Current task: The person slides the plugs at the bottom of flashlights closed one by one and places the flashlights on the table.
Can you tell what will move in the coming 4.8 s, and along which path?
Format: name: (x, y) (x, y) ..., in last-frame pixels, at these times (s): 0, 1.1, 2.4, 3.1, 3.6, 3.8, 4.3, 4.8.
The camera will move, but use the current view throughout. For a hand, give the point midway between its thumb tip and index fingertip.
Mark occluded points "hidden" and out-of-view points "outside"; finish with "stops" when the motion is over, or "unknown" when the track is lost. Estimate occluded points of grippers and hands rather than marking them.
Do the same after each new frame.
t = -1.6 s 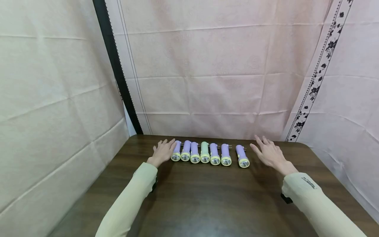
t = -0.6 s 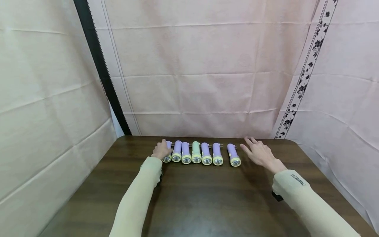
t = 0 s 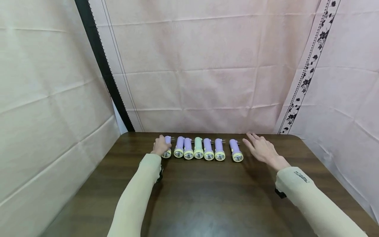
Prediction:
purple flashlight: (167, 147) (173, 144) (187, 143) (192, 144) (193, 145) (193, 145) (195, 146) (196, 147)
left hand: (165, 143) (171, 139) (186, 138) (191, 140) (193, 141) (193, 141) (194, 142) (196, 143)
right hand: (244, 136) (240, 132) (226, 134) (225, 135) (224, 136) (223, 136) (221, 137) (217, 138)

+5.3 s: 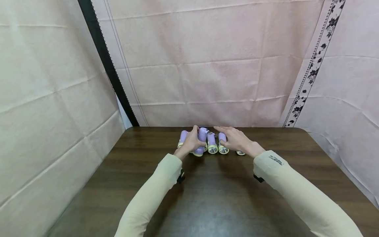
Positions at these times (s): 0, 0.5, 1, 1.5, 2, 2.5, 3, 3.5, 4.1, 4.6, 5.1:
purple flashlight: (201, 142) (202, 142) (201, 141) (205, 141) (205, 141) (205, 141) (203, 144) (187, 152) (182, 164) stops
left hand: (201, 138) (202, 138) (202, 136) (206, 135) (208, 135) (207, 135) (205, 139) (190, 147) (187, 157) (187, 158) (183, 141)

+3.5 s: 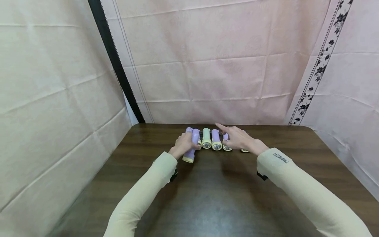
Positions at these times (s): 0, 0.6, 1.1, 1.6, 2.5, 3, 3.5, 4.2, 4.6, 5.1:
purple flashlight: (191, 148) (187, 160) stops
purple flashlight: (188, 135) (188, 135) (188, 135) (188, 135) (186, 135) (189, 125) (197, 126) (205, 125) (206, 123) (208, 125)
left hand: (195, 144) (191, 153) (192, 154) (188, 138) (185, 132) (189, 124) (198, 123) (206, 124) (207, 122) (210, 124)
right hand: (218, 132) (220, 134) (222, 136) (225, 135) (225, 137) (224, 131) (222, 128) (218, 125) stops

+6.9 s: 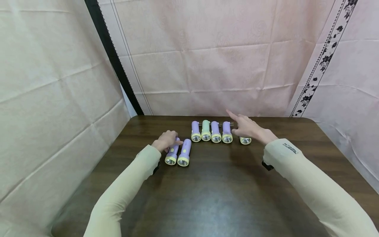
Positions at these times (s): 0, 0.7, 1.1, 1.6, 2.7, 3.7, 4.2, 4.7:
purple flashlight: (173, 151) (168, 159) stops
purple flashlight: (195, 132) (195, 132) (195, 132) (196, 133) (201, 122) (204, 124) stops
left hand: (178, 140) (178, 132) (192, 126) (195, 127) (202, 120) (207, 120) stops
right hand: (229, 120) (231, 122) (233, 122) (234, 125) (233, 119) (223, 121) (221, 120) (220, 122)

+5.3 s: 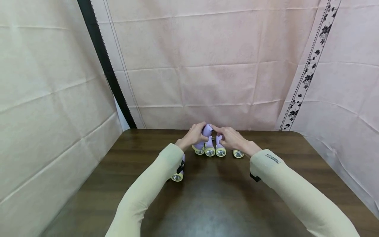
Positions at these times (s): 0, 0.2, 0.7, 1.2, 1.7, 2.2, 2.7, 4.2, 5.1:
purple flashlight: (203, 137) (202, 138) (192, 155) (190, 166) stops
green flashlight: (200, 150) (200, 150) (200, 150) (200, 150) (200, 150) (200, 150) (202, 143) (203, 132) (204, 135)
left hand: (207, 133) (205, 135) (198, 147) (195, 159) (196, 160) (200, 144) (201, 141) (204, 132) (206, 135)
right hand: (215, 133) (214, 133) (217, 132) (215, 135) (217, 136) (222, 135) (226, 138) (222, 135) (217, 136)

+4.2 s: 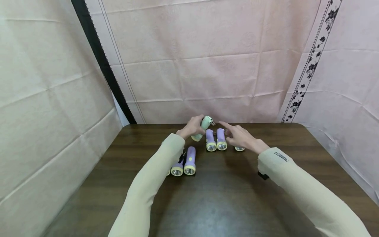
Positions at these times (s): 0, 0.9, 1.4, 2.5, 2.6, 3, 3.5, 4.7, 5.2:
green flashlight: (203, 128) (204, 131) (206, 131) (206, 133) (206, 134) (201, 153) (201, 160) (202, 163) (202, 163)
left hand: (204, 127) (206, 130) (207, 130) (208, 130) (208, 130) (204, 144) (205, 152) (213, 134) (211, 130)
right hand: (222, 130) (218, 131) (218, 131) (218, 129) (219, 129) (222, 129) (222, 130) (229, 132) (233, 128)

